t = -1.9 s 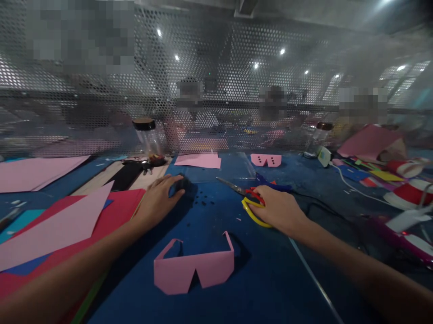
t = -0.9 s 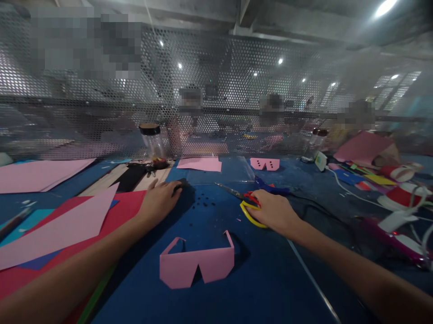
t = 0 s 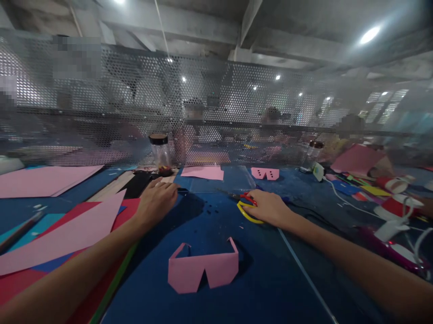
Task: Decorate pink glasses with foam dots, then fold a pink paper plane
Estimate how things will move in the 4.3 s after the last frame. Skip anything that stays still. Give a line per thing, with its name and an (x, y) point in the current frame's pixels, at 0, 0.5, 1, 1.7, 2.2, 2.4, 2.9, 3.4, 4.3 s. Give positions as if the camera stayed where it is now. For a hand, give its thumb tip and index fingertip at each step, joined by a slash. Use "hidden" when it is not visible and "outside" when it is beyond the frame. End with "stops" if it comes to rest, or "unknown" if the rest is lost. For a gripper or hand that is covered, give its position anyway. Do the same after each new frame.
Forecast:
red and yellow scissors: (242, 201) (237, 190) (226, 173) stops
blue hot glue gun: (281, 200) (281, 200) (281, 200) (265, 194) (266, 196) (268, 190) (277, 191) (284, 183) (280, 182)
left hand: (176, 189)/(179, 188) (180, 195)/(183, 193) (180, 194)/(183, 195) (179, 194)/(182, 192) (180, 200)/(181, 198) (181, 199)/(181, 198) (188, 202)/(194, 196) (203, 197)/(207, 190) unknown
right hand: (244, 205)/(249, 202) (239, 193)/(244, 189) (229, 175)/(230, 171) (276, 195)/(270, 188) (279, 202)/(270, 190) (278, 197)/(271, 187) (288, 196)/(277, 190) (288, 191)/(281, 187) (279, 194)/(276, 190)

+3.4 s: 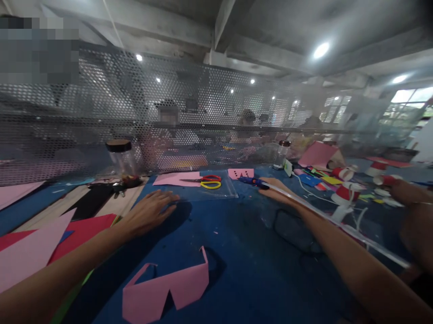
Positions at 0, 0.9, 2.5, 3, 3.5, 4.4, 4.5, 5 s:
blue hot glue gun: (256, 183) (253, 182) (256, 199) (252, 200) hidden hidden hidden hidden
right hand: (261, 190)/(255, 187) (253, 194)/(250, 190) (262, 206)/(257, 193) (217, 182)/(215, 180) (213, 186)/(213, 181) (211, 187)/(211, 182) unknown

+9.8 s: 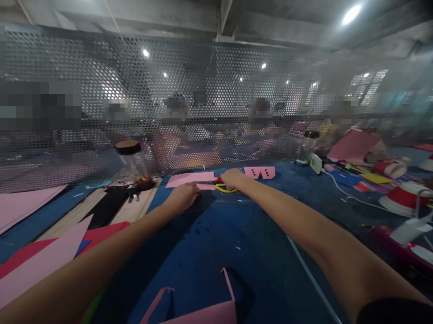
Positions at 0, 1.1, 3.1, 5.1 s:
red and yellow scissors: hidden (219, 184) (224, 160) hidden
clear plastic bag: (216, 194) (216, 194) (216, 194) (216, 183)
left hand: (197, 194)/(200, 197) (194, 197)/(199, 198) (186, 187)/(188, 190) (167, 198)/(173, 189)

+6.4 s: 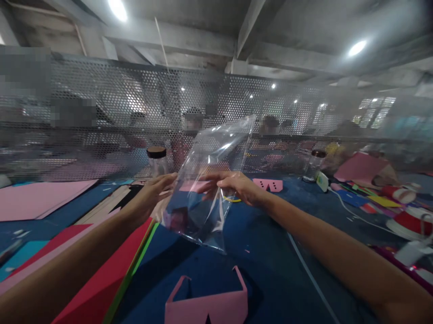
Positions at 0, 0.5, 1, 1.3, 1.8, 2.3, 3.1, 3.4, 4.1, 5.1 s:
clear plastic bag: (208, 184) (204, 190) (208, 193) (210, 193) (210, 192) (202, 194) (204, 209) (205, 219) (194, 194) (197, 187)
left hand: (176, 174)/(181, 176) (182, 185)/(181, 177) (177, 180)/(177, 173) (171, 179)/(176, 174) (180, 179)/(183, 180) (177, 180)/(177, 175) (181, 186)/(180, 177) (178, 184)/(184, 188) (172, 179)/(174, 184) (175, 178)/(176, 177)
right hand: (218, 186)/(200, 181) (226, 175)/(220, 173) (229, 178)/(223, 177) (231, 177)/(224, 176) (229, 176)/(223, 174) (232, 181)/(221, 172) (233, 175)/(225, 179) (227, 182)/(218, 175) (236, 150)/(233, 152) (225, 176)/(225, 177)

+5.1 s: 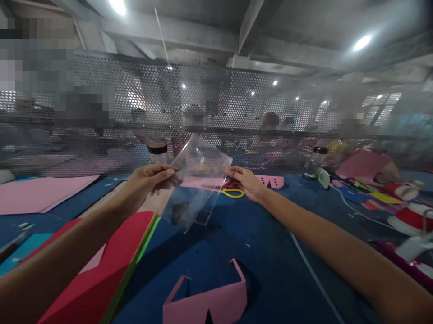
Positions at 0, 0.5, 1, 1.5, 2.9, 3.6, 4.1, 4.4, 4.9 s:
clear plastic bag: (198, 182) (199, 176) (197, 174) (199, 177) (196, 179) (202, 179) (203, 192) (208, 198) (200, 183)
left hand: (176, 172)/(177, 172) (177, 172)/(178, 170) (174, 170)/(174, 170) (181, 175)/(180, 175) (180, 179)/(178, 171) (191, 182)/(190, 183) (190, 189)/(191, 187) (192, 192)/(200, 192) (196, 192)/(190, 187)
right hand: (226, 171)/(226, 172) (226, 166)/(228, 165) (222, 172)/(216, 174) (211, 181)/(215, 180) (228, 183)/(223, 172) (208, 183)/(210, 182) (212, 190)/(208, 184) (215, 194)/(211, 190) (200, 195)/(198, 186)

